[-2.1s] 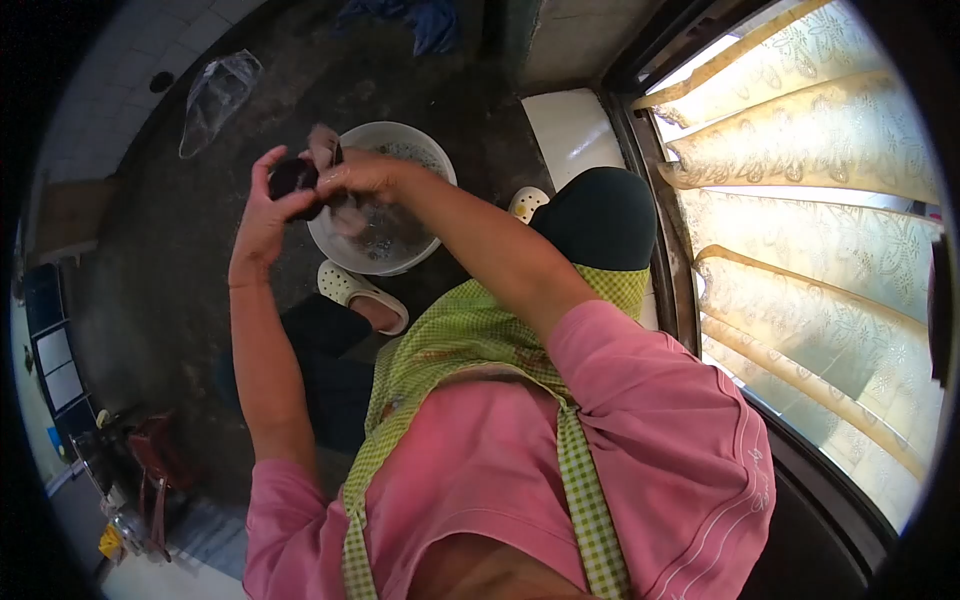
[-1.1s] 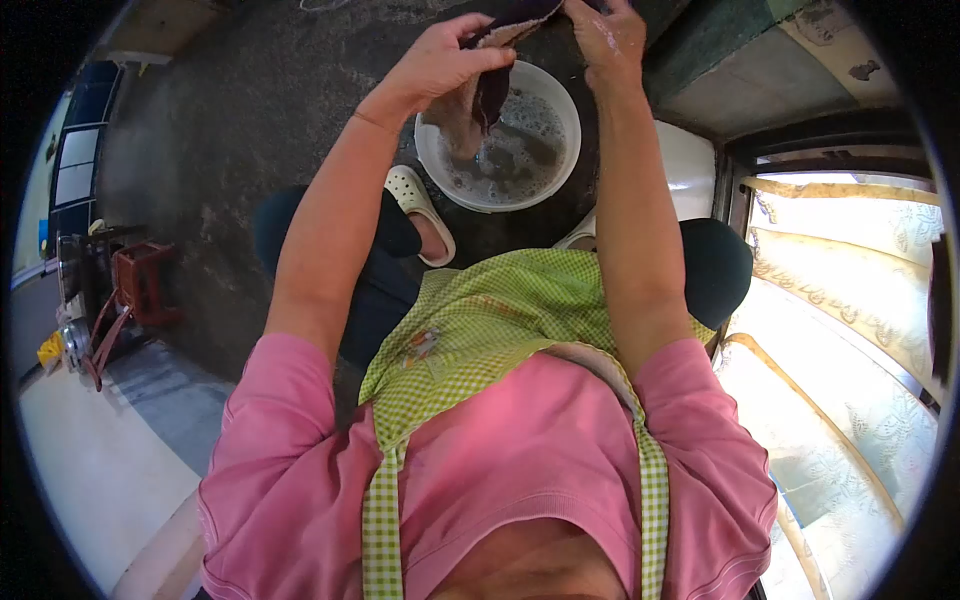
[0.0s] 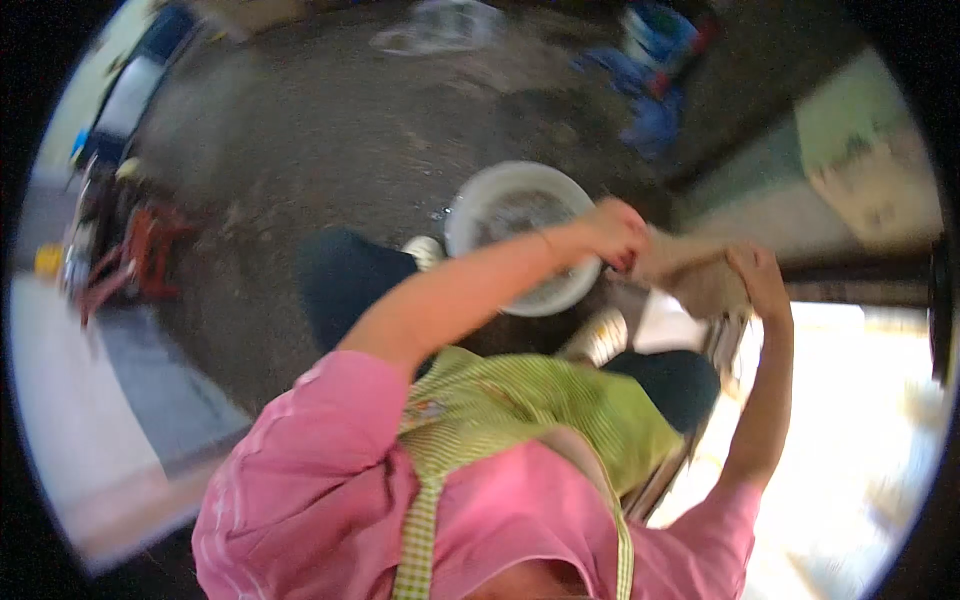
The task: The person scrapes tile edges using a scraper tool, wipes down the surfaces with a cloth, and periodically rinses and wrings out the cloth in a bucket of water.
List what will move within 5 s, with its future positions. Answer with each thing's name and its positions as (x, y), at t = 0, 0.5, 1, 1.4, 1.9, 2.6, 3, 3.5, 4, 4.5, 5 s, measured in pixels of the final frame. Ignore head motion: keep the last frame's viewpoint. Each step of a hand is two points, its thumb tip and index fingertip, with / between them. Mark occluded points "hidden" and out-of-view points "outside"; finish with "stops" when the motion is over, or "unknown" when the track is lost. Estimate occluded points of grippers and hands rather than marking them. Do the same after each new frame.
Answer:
beige and dark brown cloth: (693, 273) (663, 306) (688, 295) (658, 387) (674, 328) (606, 416) (561, 500) (570, 496) (588, 446) (629, 431) (634, 420)
left hand: (641, 242)/(642, 243) (582, 223)/(565, 215) (587, 219)/(571, 215) (588, 221)/(571, 216) (587, 219)/(570, 215) (570, 204)/(554, 193) (555, 193)/(543, 183) (549, 178)/(529, 180) (548, 174)/(529, 176) (545, 180)/(531, 180) (545, 193)/(537, 187)
right hand: (728, 249)/(736, 243) (647, 293)/(665, 292) (666, 292)/(680, 279) (639, 385)/(653, 369) (653, 332)/(669, 316) (587, 411)/(603, 404) (590, 487)/(594, 504) (594, 500)/(580, 516) (575, 440)/(597, 441) (630, 426)/(650, 432) (617, 404)/(624, 396)

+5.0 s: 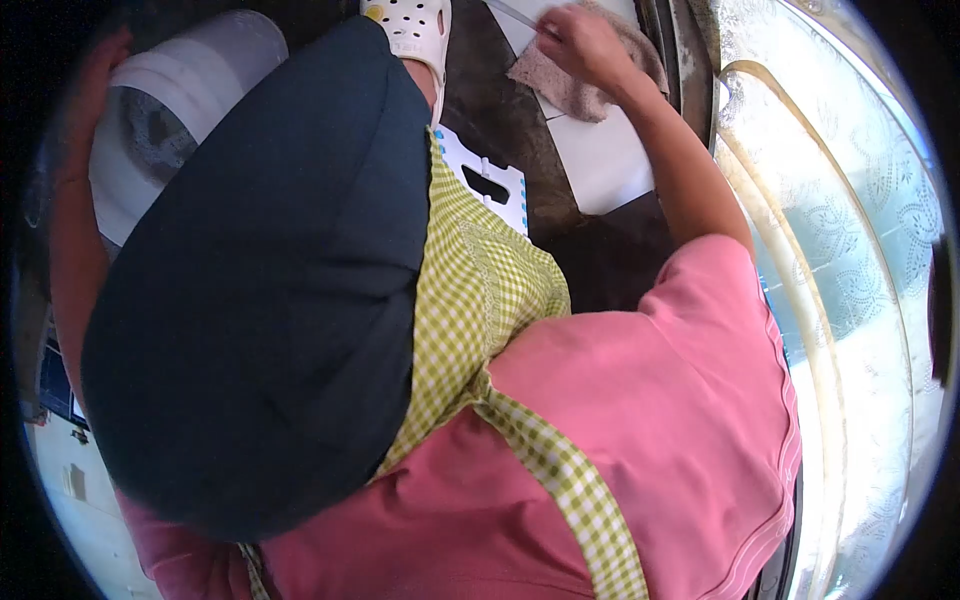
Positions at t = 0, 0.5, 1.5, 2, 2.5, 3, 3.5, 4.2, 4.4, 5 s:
scraper with orange wooden handle: (531, 22) (617, 192) (597, 204) (598, 205) (595, 196) (595, 203) (591, 202) (591, 203) (590, 205) (599, 196)
right hand: (538, 46)/(543, 23) (626, 201)/(621, 193) (604, 206)/(606, 206) (601, 206)/(606, 206) (602, 201)/(604, 203) (601, 202)/(604, 203) (597, 203)/(600, 204) (596, 202)/(598, 204) (596, 203)/(598, 205) (603, 194)/(605, 196)

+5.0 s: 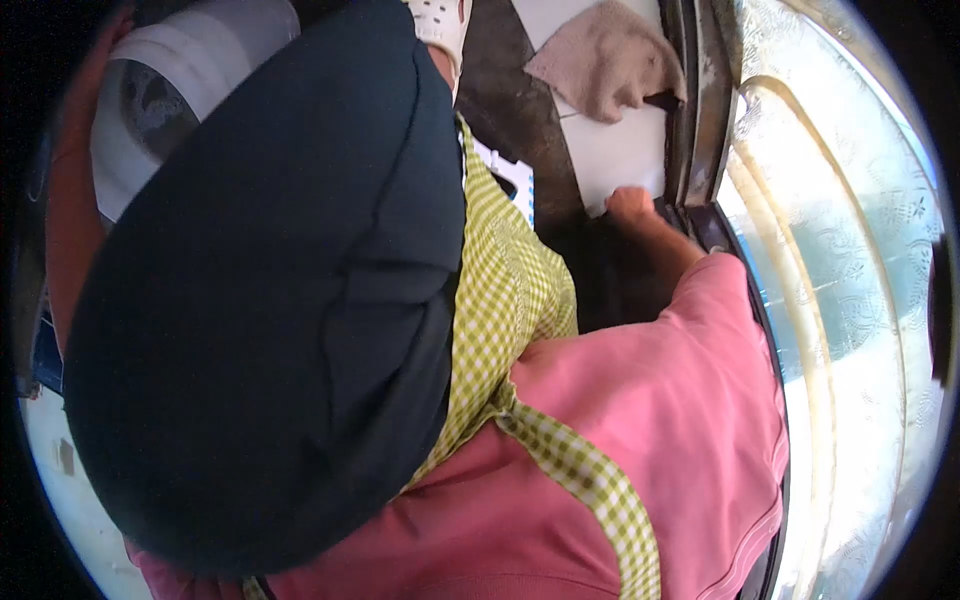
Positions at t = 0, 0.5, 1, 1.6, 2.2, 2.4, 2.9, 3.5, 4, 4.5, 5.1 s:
beige and dark brown cloth: (606, 61) (606, 61) (606, 61) (606, 61) (606, 61) (606, 61) (606, 61) (606, 61) (606, 61) (582, 57) hidden
scraper with orange wooden handle: (609, 208) (613, 206) (610, 211) (616, 194) (610, 195) (595, 210) (611, 193) (654, 70) outside hidden hidden
right hand: (613, 207)/(615, 209) (618, 204)/(620, 206) (616, 205)/(616, 206) (622, 192)/(622, 193) (617, 195)/(616, 194) (604, 201)/(603, 201) (617, 187)/(618, 188) (661, 81)/(658, 77) outside (545, 17)/outside unknown

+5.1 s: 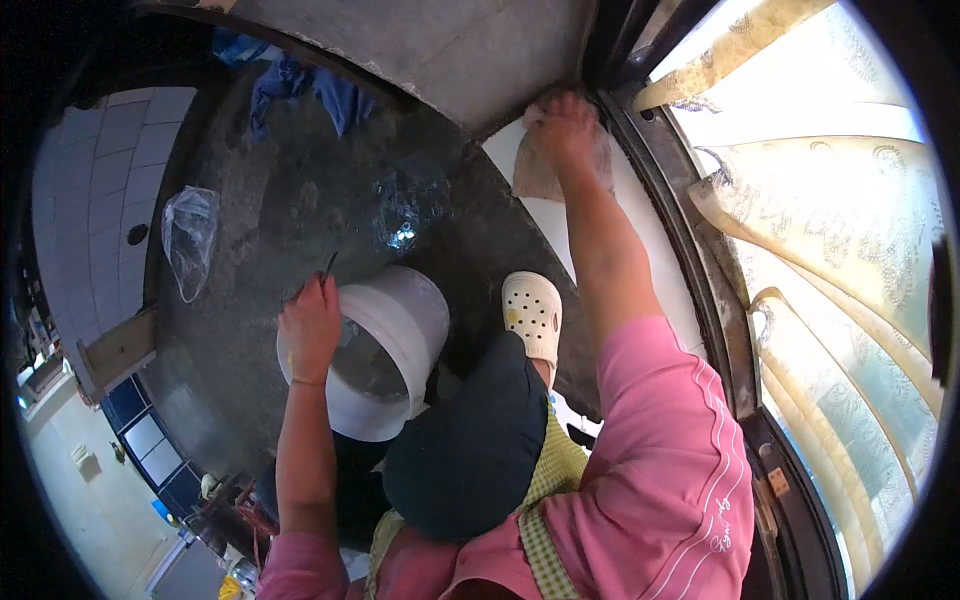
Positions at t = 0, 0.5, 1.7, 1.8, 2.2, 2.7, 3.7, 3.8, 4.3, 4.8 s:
beige and dark brown cloth: (561, 153) (572, 146) (557, 252) stops
scraper with orange wooden handle: (326, 276) (321, 276) (398, 332) (430, 291) (630, 174) (619, 153) (590, 119) (594, 119) (613, 142) (597, 118)
left hand: (329, 281)/(321, 286) (326, 278)/(320, 285) (279, 337)/(296, 327) (355, 335)/(348, 330) (322, 318)/(314, 307) (334, 255)/(326, 257) (329, 254)/(322, 256) stops
right hand: (534, 125)/(556, 96) (557, 110)/(560, 101) (412, 342)/(411, 329) (444, 305)/(441, 293) (633, 194)/(632, 172) (624, 159)/(632, 163) (606, 138)/(601, 125) (603, 127)/(600, 114) (623, 153)/(617, 139) (609, 131)/(609, 124)

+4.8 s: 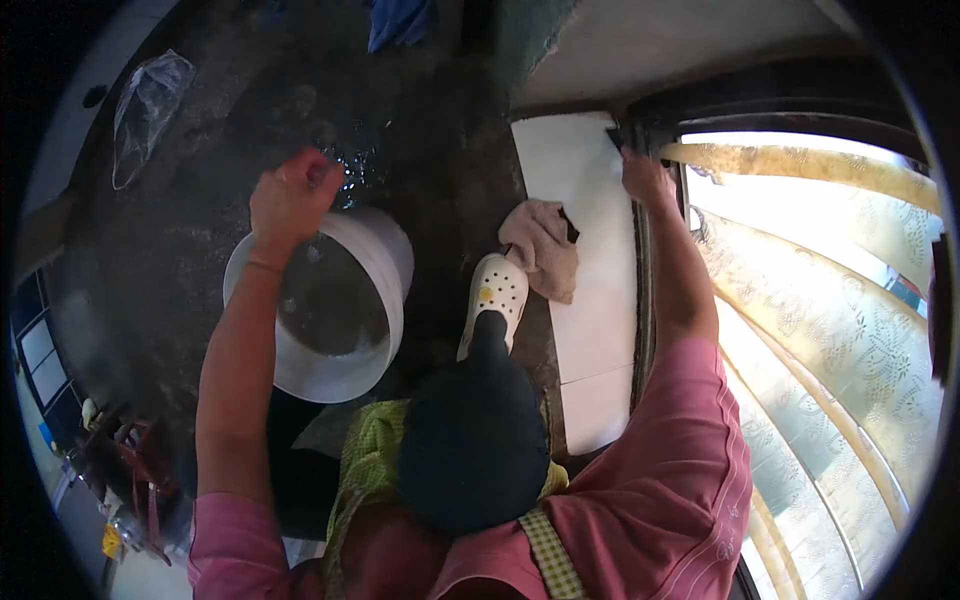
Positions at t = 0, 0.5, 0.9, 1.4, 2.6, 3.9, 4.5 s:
beige and dark brown cloth: (542, 247) (542, 247) (542, 247) (542, 247) (542, 247) (584, 162) (584, 175)
scraper with orange wooden handle: (621, 147) (615, 137) (600, 140) (587, 135) (542, 149) (310, 185) (313, 184)
right hand: (629, 162)/(627, 155) (622, 158)/(618, 149) (609, 153)/(603, 147) (591, 159)/(590, 155) (551, 162)/(544, 150) (579, 120)/(605, 112) (568, 141)/(596, 128)

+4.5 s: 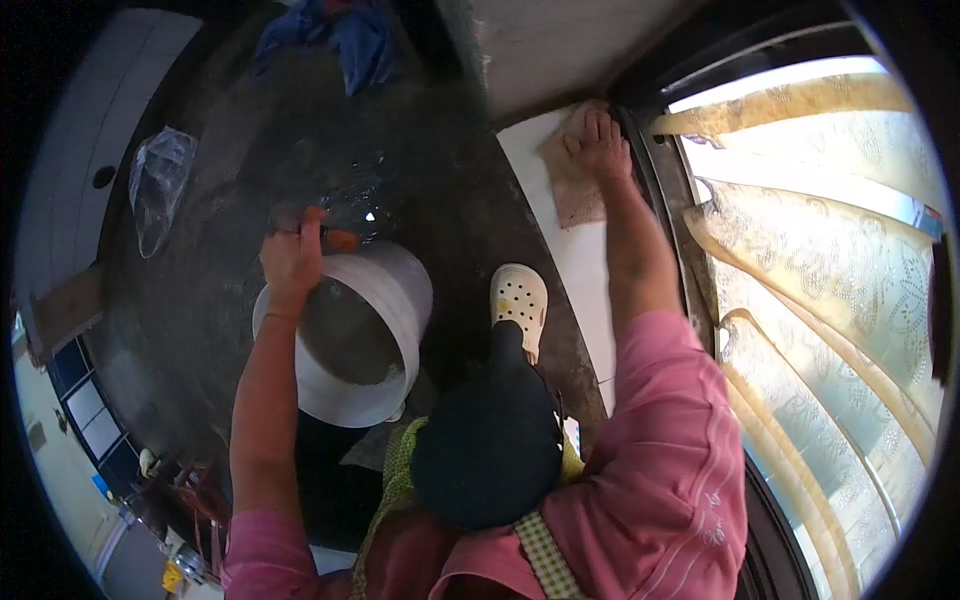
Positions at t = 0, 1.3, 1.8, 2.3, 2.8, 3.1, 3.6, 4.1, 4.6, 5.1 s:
beige and dark brown cloth: (582, 168) (576, 271) (585, 287) (546, 231) (578, 273) (577, 357) (553, 384) stops
white plastic bucket: (346, 333) (346, 333) (346, 333) (346, 333) (331, 331) (271, 307) (234, 284) (231, 279) (231, 270) (231, 240)
small white and blue folding stool: hidden (556, 430) (556, 430) (556, 430) (556, 430) (556, 430) (556, 430) (404, 457) (365, 446) hidden
left hand: (315, 218)/(319, 218) (312, 208)/(318, 212) (317, 211)/(321, 201) (271, 324)/(262, 300) (248, 315)/(255, 297) (206, 288)/(212, 274) (179, 270)/(179, 261) (174, 265)/(176, 257) (182, 254)/(186, 244) (186, 270)/(189, 272)
right hand: (556, 138)/(582, 118) (547, 277)/(548, 246) (578, 270)/(594, 242) (534, 223)/(532, 187) (571, 285)/(590, 264) (559, 358)/(583, 346) (518, 456)/(541, 461) (507, 389)/(528, 392) (453, 421)/(461, 420) (433, 529)/(430, 523)

